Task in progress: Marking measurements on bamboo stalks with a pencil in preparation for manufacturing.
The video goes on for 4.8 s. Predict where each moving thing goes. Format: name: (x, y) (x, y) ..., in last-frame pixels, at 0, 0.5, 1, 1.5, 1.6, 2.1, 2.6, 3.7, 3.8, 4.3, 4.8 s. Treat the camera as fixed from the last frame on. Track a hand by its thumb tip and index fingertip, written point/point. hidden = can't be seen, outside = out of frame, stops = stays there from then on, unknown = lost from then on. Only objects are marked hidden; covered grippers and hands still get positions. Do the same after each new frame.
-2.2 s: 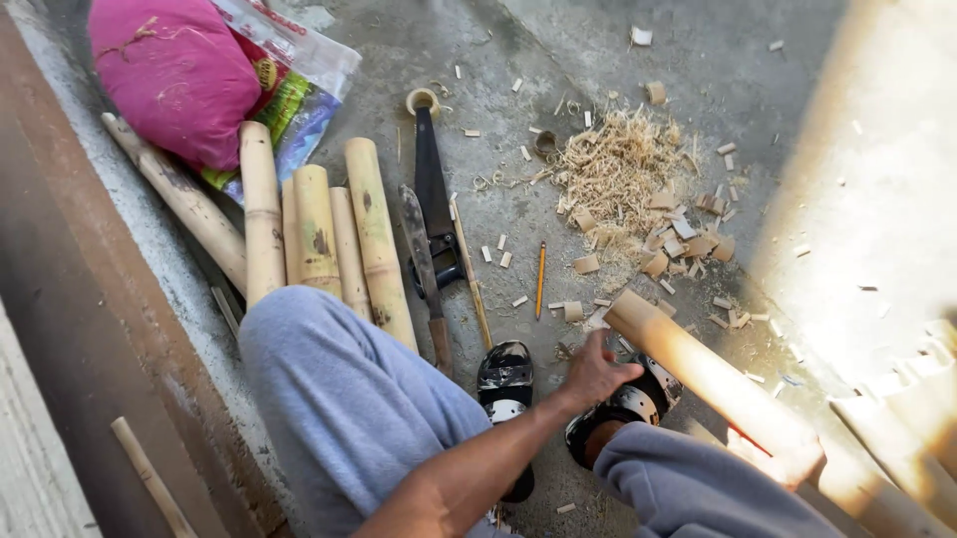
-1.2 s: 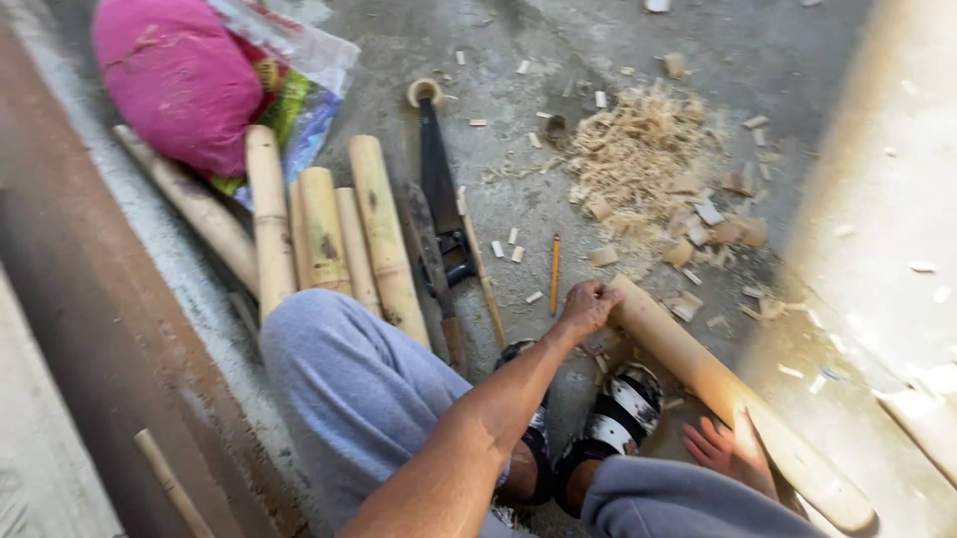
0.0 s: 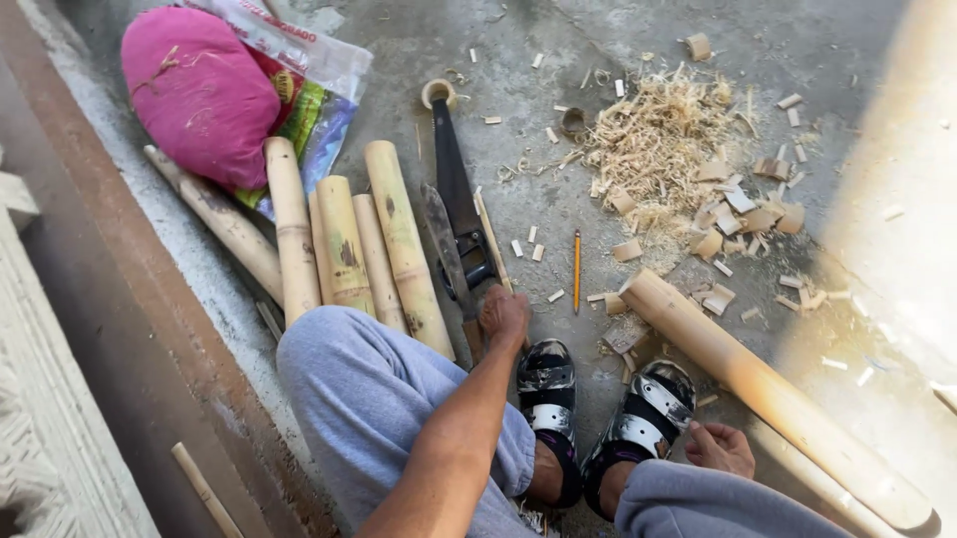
thick tan bamboo tube: (775, 398) (775, 398) (775, 398) (775, 398) (775, 398) (775, 398) (775, 398) (744, 406) (746, 410) (747, 398) (743, 393)
thin flat bamboo strip: (498, 265) (509, 269) (540, 255) (585, 185) (689, 160) (763, 419) (784, 407) (726, 379) (729, 381) (752, 375) (766, 385)
yellow-orange pencil: (577, 271) (577, 271) (577, 271) (577, 271) (577, 271) (577, 271) (577, 271) (577, 271) (577, 271) (556, 281) (527, 286)
left hand: (515, 292)/(504, 295) (526, 295)/(507, 298) (544, 297)/(527, 299) (577, 214)/(576, 214) (639, 211)/(644, 203) (699, 383)/(704, 375) (684, 352)/(688, 346) (556, 301)/(535, 293) (554, 300)/(536, 294) (543, 304)/(534, 296) (524, 306)/(520, 308)
right hand: (694, 421)/(707, 428) (703, 424)/(713, 424) (698, 442)/(709, 444) (687, 449)/(700, 443) (710, 442)/(725, 440) (755, 425)/(765, 414) (759, 418)/(778, 414) (732, 398)/(746, 390) (731, 400)/(745, 392) (737, 396)/(752, 387) (738, 391)/(748, 389)

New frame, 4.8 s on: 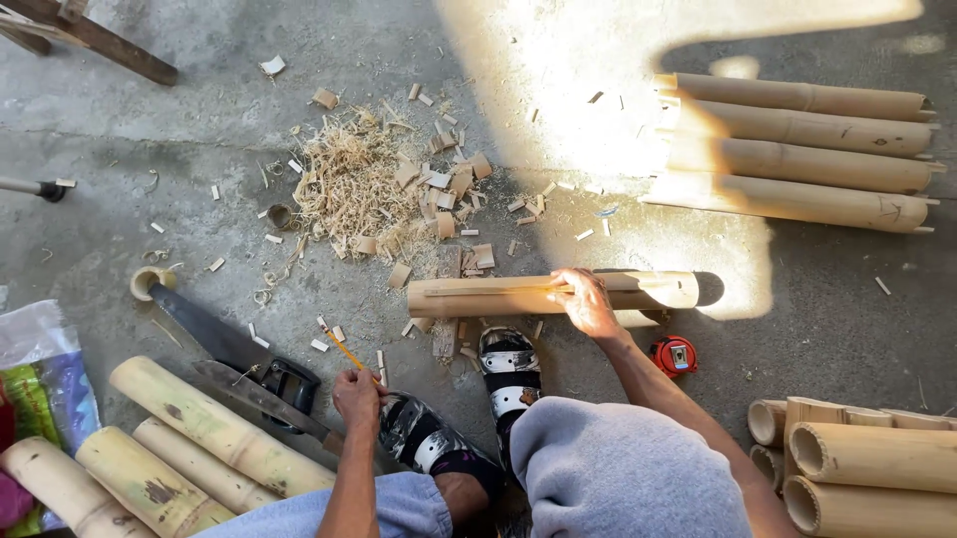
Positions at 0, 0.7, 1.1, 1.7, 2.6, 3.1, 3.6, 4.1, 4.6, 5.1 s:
thick tan bamboo tube: (552, 294) (555, 299) (559, 299) (568, 303) (557, 302) (553, 300) (559, 315) stops
thin flat bamboo strip: (532, 288) (536, 293) (537, 291) (541, 297) (535, 295) (532, 293) (533, 308) stops
yellow-orange pencil: (350, 356) (334, 371) (334, 374) (346, 386) (352, 363) (341, 367) (337, 374) (396, 332) (411, 329) (407, 325)
left hand: (367, 370)/(367, 373) (347, 364)/(364, 370) (364, 360)/(367, 363) (373, 368)/(372, 368) (386, 344)/(383, 341) (380, 345)/(378, 342) (369, 351)/(366, 350) (410, 319)/(410, 317) (422, 315)/(421, 313) (421, 314)/(420, 315)
right hand: (548, 296)/(554, 288) (548, 298)/(558, 288) (547, 300)/(557, 289) (551, 303)/(560, 293) (546, 302)/(553, 294) (544, 302)/(553, 294) (542, 314)/(548, 302) stops

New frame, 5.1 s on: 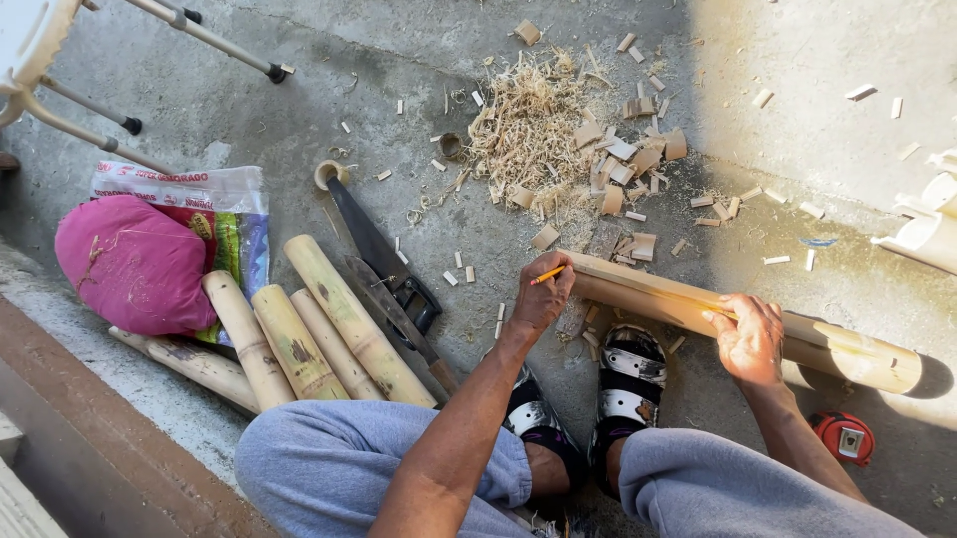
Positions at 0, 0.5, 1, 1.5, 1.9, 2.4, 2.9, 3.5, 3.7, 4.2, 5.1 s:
thick tan bamboo tube: (736, 321) (744, 323) (707, 309) (705, 317) (710, 316) (698, 316) (714, 312) (702, 323) (722, 341) (750, 320) (760, 349)
thin flat bamboo strip: (703, 303) (706, 303) (674, 294) (673, 303) (675, 303) (666, 302) (668, 298) (474, 260) (448, 288) (462, 280) (462, 280)
yellow-orange pencil: (550, 273) (551, 268) (751, 251) (928, 335) (928, 336) (921, 359) (633, 307) (466, 334) (450, 329) (491, 267) (563, 252)
left hand: (569, 269)/(569, 269) (578, 269)/(576, 267) (767, 303)/(769, 301) (902, 366)/(892, 360) (892, 362)/(887, 358) (906, 362)/(901, 360) (648, 299)/(656, 279) (468, 317)/(460, 312) (445, 310)/(436, 300) (519, 262)/(520, 264) (590, 259)/(589, 258)
right hand: (709, 315)/(722, 304) (705, 311)/(720, 301) (709, 317)/(713, 309) (694, 317)/(707, 309) (696, 315)/(707, 309) (688, 315)/(700, 308) (699, 310)/(708, 302) (664, 322)/(659, 291) (680, 339)/(680, 301) (712, 330)/(725, 282) (702, 341)/(700, 297)

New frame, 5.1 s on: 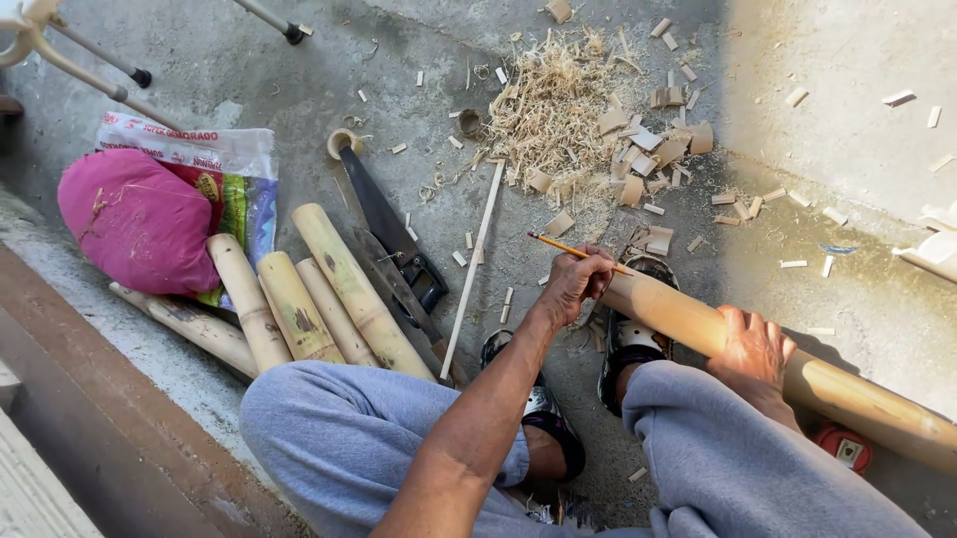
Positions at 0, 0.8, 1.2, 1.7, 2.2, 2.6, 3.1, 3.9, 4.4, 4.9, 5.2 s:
thick tan bamboo tube: (781, 369) (782, 374) (782, 368) (781, 367) (776, 371) (782, 363) (772, 366) (778, 353) stops
yellow-orange pencil: (580, 253) (588, 252) (585, 257) (565, 270) (581, 264) (577, 273) (576, 273) (569, 283) (568, 278) (565, 290) (564, 280)
left hand: (609, 262)/(607, 261) (617, 268)/(617, 264) (615, 274)/(614, 272) (601, 283)/(600, 282) (611, 276)/(611, 274) (607, 290)/(607, 288) (607, 285)/(605, 281) (600, 296)/(600, 295) (603, 286)/(602, 284) (599, 303)/(599, 301) (594, 290)/(593, 288)
right hand: (719, 355)/(721, 309) (721, 356)/(720, 313) (717, 358)/(720, 312) (703, 360)/(717, 304) (696, 361)/(705, 308) (699, 358)/(708, 305) (686, 357)/(695, 301) (685, 350)/(696, 293) (677, 351)/(684, 300) (678, 347)/(686, 291) (672, 349)/(677, 296)

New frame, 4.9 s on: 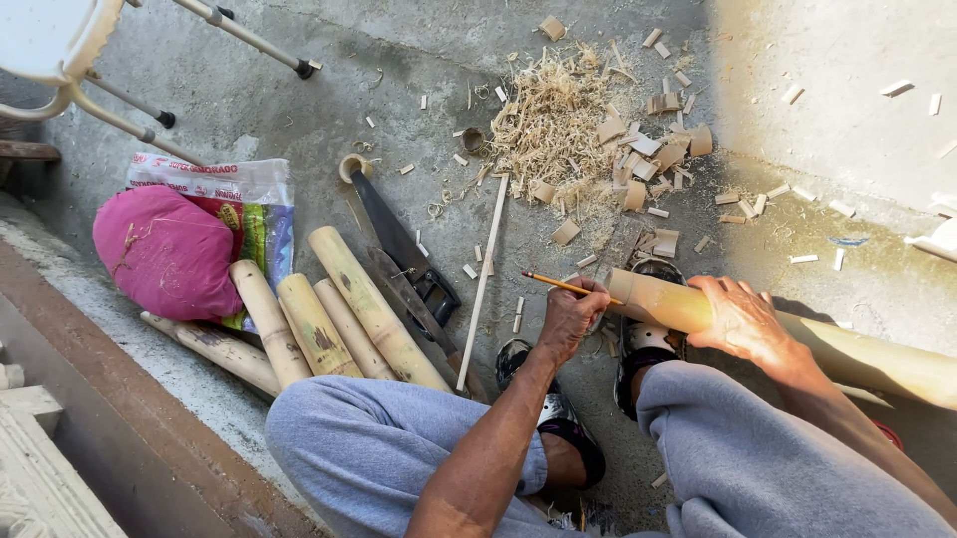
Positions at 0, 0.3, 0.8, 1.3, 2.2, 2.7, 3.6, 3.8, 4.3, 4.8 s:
thick tan bamboo tube: (787, 339) (786, 341) (784, 338) (784, 335) (777, 332) (778, 329) (798, 328) (890, 196) (808, 311) (807, 306)
yellow-orange pencil: (573, 287) (572, 276) (578, 273) (572, 287) (569, 276) (569, 280) (532, 300) (504, 294) (587, 261) (587, 266)
left hand: (607, 298)/(607, 296) (601, 285)/(600, 283) (609, 283)/(608, 279) (603, 298)/(603, 297) (601, 283)/(600, 280) (601, 287)/(599, 286) (562, 298)/(563, 296) (533, 284)/(538, 278) (614, 255)/(613, 243) (618, 260)/(617, 253)
right hand: (691, 340)/(695, 283) (685, 342)/(686, 288) (684, 343)/(689, 293) (689, 340)/(690, 283) (687, 338)/(689, 289) (689, 338)/(687, 286) (731, 330)/(733, 282) (812, 288)/(832, 253) (863, 297)/(832, 311) (731, 316)/(758, 264)

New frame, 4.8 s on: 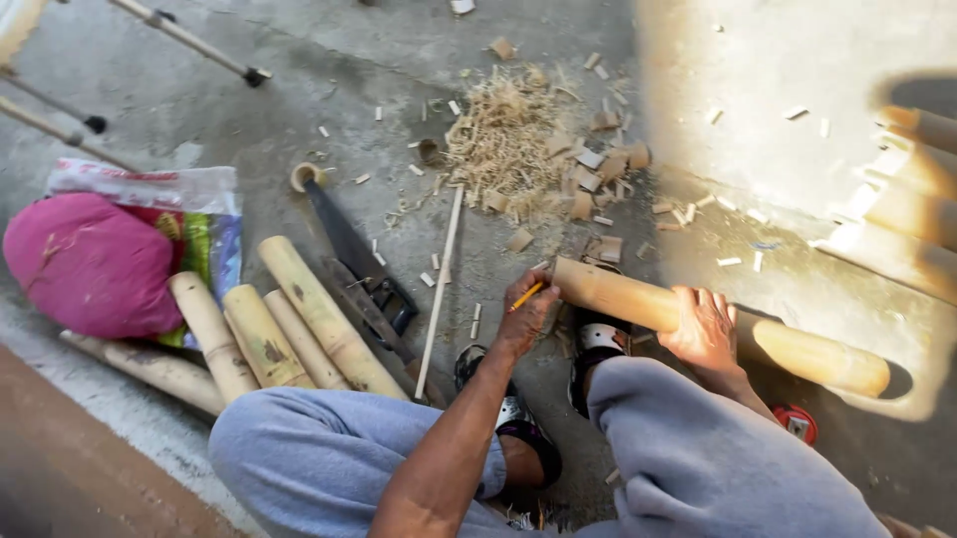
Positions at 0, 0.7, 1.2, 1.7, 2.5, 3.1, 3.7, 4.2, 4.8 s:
thick tan bamboo tube: (721, 326) (736, 356) (739, 356) (737, 354) (734, 344) (732, 345) (736, 339) stops
yellow-orange pencil: (528, 294) (548, 257) (553, 259) (554, 260) (548, 263) (551, 266) (544, 276) (540, 273) (535, 287)
left hand: (556, 288)/(555, 281) (575, 263)/(571, 261) (576, 271)/(577, 267) (577, 272)/(578, 268) (572, 272)/(573, 273) (577, 279)/(578, 275) (572, 286)/(572, 284) (568, 279)/(567, 278) (562, 295)/(562, 292)
right hand: (658, 337)/(679, 288) (676, 343)/(686, 307) (679, 347)/(693, 307) (680, 353)/(690, 309) (683, 357)/(684, 308) (679, 353)/(687, 304) (674, 346)/(683, 291) (667, 345)/(670, 293) (663, 342)/(673, 287)

